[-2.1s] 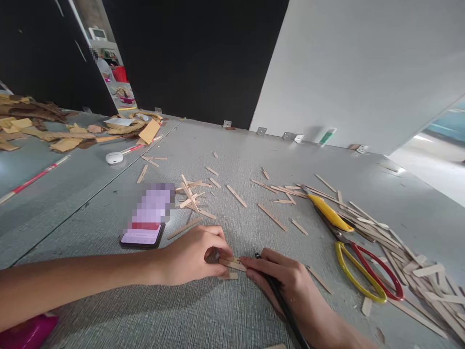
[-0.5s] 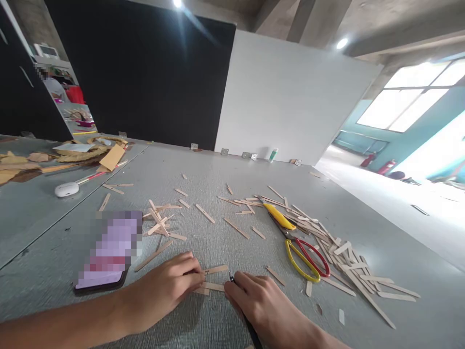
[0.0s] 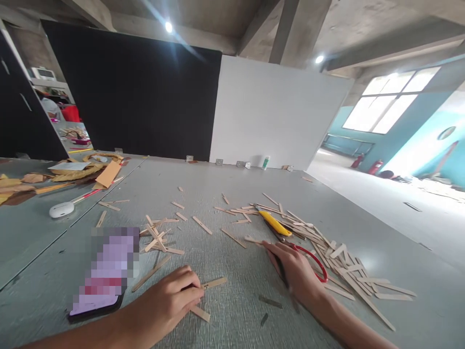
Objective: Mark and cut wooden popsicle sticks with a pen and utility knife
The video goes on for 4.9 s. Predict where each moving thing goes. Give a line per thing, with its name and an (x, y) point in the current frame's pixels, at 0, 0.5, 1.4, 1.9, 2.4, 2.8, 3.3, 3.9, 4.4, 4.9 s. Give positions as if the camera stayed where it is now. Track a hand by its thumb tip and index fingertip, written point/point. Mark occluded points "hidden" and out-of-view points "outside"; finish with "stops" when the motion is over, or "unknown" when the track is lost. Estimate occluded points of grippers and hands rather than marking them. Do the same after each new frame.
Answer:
black pen: (281, 269) (258, 220) (248, 319) (242, 319) (245, 316) (246, 317) (245, 318) (258, 300) (260, 264) (247, 281)
plain wooden popsicle stick: hidden (241, 211) (209, 303) (214, 292) (215, 294) (214, 296) (212, 296) (217, 294) (217, 295) (211, 296)
short popsicle stick piece: (200, 313) (200, 313) (200, 313) (200, 313) (205, 340) stops
left hand: (194, 298)/(208, 305) (197, 295)/(206, 303) (202, 302)/(210, 296) (202, 299)/(209, 304) (207, 334)/(205, 312) (201, 305)/(205, 306) (200, 303)/(205, 302) (201, 308)/(211, 309) (192, 316)/(204, 312) (187, 318)/(189, 324)
right hand: (277, 245)/(269, 251) (247, 209)/(251, 213) (226, 303)/(218, 300) (225, 293)/(219, 285) (227, 291)/(220, 290) (227, 294)/(221, 294) (226, 293)/(219, 296) (235, 285)/(225, 278) (219, 268)/(234, 288) (205, 281)/(224, 304)

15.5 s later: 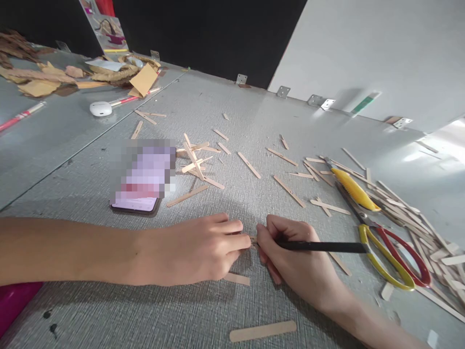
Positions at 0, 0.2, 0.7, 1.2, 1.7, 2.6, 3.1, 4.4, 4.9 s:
black pen: (315, 246) (317, 246) (311, 245) (309, 243) (308, 246) (308, 246) (308, 245) (312, 260) (312, 260)
popsicle stick with dark marks: (254, 238) (253, 238) (252, 239) (253, 238) (253, 239) (253, 239) (254, 240) (233, 243) (244, 249)
plain wooden popsicle stick: (254, 242) (254, 242) (253, 243) (252, 242) (252, 243) (252, 243) (252, 244) (229, 246) (238, 248)
left hand: (229, 248)/(223, 254) (229, 247)/(224, 255) (228, 249)/(225, 254) (227, 250)/(226, 254) (227, 250)/(223, 255) (227, 249)/(224, 255) (228, 248)/(225, 254) (206, 239)/(213, 248) (211, 238)/(221, 253)
right hand: (254, 226)/(272, 257) (253, 225)/(272, 254) (251, 225)/(269, 256) (248, 228)/(270, 254) (249, 227)/(272, 256) (251, 228)/(277, 256) (254, 229)/(277, 257) (366, 245)/(370, 230) (388, 263)/(370, 228)

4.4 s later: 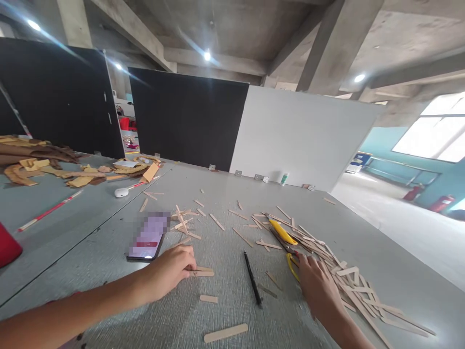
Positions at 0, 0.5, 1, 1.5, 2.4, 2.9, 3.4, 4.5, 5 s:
yellow utility knife: (282, 232) (282, 232) (282, 232) (297, 226) (258, 283) (256, 284) (255, 283) (255, 283) (259, 285)
popsicle stick with dark marks: (203, 269) (210, 274) (214, 273) (216, 270) (212, 261) stops
plain wooden popsicle stick: (202, 274) (209, 277) (212, 277) (218, 275) (216, 283) stops
left hand: (187, 271)/(192, 277) (191, 271)/(197, 284) (189, 284)/(198, 286) (197, 295)/(219, 273) (206, 317)/(220, 286) (208, 319)/(222, 277) (208, 315)/(216, 287) (207, 312)/(218, 284) (198, 302)/(218, 285)
right hand: (294, 269)/(292, 257) (304, 278)/(289, 254) (293, 241)/(292, 236) (278, 218)/(280, 219) (221, 266)/(225, 276) (221, 265)/(222, 279) (219, 262)/(221, 279) (218, 263)/(221, 281) (216, 263)/(224, 283)

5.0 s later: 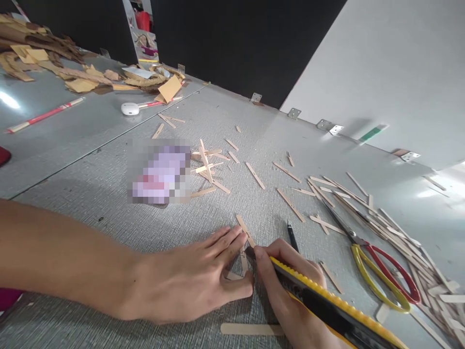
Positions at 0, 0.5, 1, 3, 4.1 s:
yellow utility knife: (325, 301) (335, 302) (330, 326) hidden (324, 315)
left hand: (220, 282)/(253, 272) (233, 299)/(260, 268) (231, 295)/(251, 265) (227, 289)/(248, 264) (226, 290)/(247, 265)
right hand: (257, 247)/(265, 277) (257, 248)/(265, 278) (257, 249)/(270, 286) unknown

